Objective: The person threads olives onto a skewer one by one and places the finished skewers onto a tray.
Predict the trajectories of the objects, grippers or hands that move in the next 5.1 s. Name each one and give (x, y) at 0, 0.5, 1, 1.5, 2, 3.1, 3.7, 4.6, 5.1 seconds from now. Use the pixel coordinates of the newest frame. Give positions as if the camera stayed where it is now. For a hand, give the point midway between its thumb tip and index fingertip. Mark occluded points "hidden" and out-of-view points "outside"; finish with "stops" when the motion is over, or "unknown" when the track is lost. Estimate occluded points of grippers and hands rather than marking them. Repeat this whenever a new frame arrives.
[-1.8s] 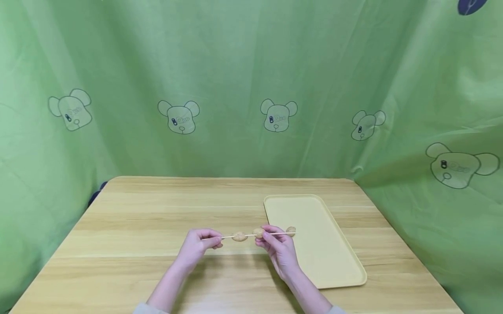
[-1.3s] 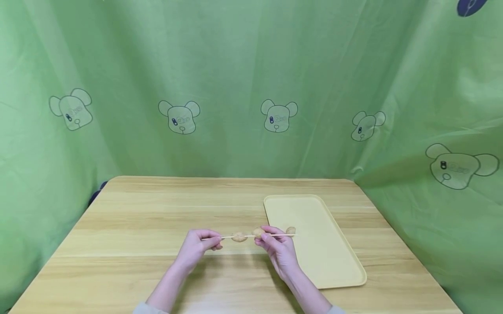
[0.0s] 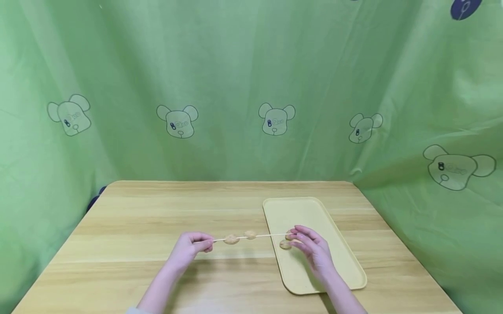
yellow-brown olive: (285, 244) (285, 244) (285, 244) (284, 244) (289, 237) (282, 238) (280, 237) (277, 236) (272, 237)
right hand: (306, 229) (311, 234) (302, 240) (297, 241) (301, 234) (295, 235) (294, 235) (291, 234) (287, 234)

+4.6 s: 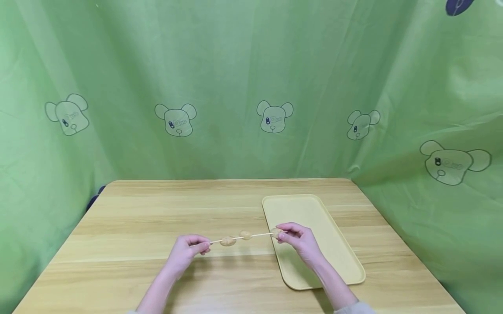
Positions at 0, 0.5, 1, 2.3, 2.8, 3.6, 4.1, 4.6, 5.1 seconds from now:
yellow-brown olive: (276, 233) (271, 233) (269, 233) (263, 228) (260, 226) (258, 226) (257, 226) (257, 226) (259, 230)
right hand: (290, 230) (286, 231) (284, 231) (307, 218) (309, 218) (302, 226) (303, 220) (298, 221) (294, 223)

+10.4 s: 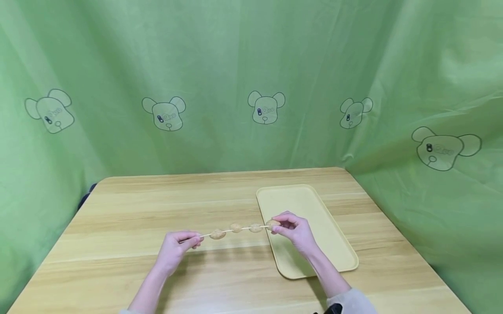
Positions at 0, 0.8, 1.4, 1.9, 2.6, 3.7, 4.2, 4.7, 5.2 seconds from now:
wooden skewer with olives: (226, 231) (227, 233) (227, 234) (227, 234) (229, 235) (232, 238) (232, 239) (241, 241) (254, 243)
yellow-brown olive: (255, 228) (255, 230) (256, 230) (256, 230) (258, 231) (259, 235) (260, 235) (268, 231) (278, 224)
yellow-brown olive: (273, 225) (273, 226) (272, 227) (272, 227) (273, 228) (273, 231) (274, 230) (280, 224) (288, 214)
left hand: (215, 237) (215, 238) (216, 239) (216, 239) (218, 241) (220, 243) (220, 244) (232, 250) (249, 260)
right hand: (284, 223) (285, 224) (284, 225) (284, 226) (284, 226) (285, 229) (285, 228) (292, 221) (301, 212)

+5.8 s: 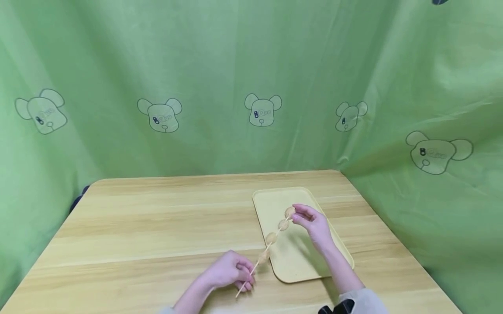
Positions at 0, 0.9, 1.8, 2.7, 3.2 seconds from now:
wooden skewer with olives: (266, 250) (280, 225) (292, 229) (291, 233) (291, 234)
yellow-brown olive: (284, 225) (285, 197) (285, 206) (284, 210) (283, 210)
yellow-brown olive: (290, 213) (286, 186) (283, 197) (280, 202) (280, 201)
left hand: (266, 275) (293, 245) (310, 244) (311, 247) (302, 232)
right hand: (305, 211) (350, 233) (353, 248) (353, 246) (353, 238)

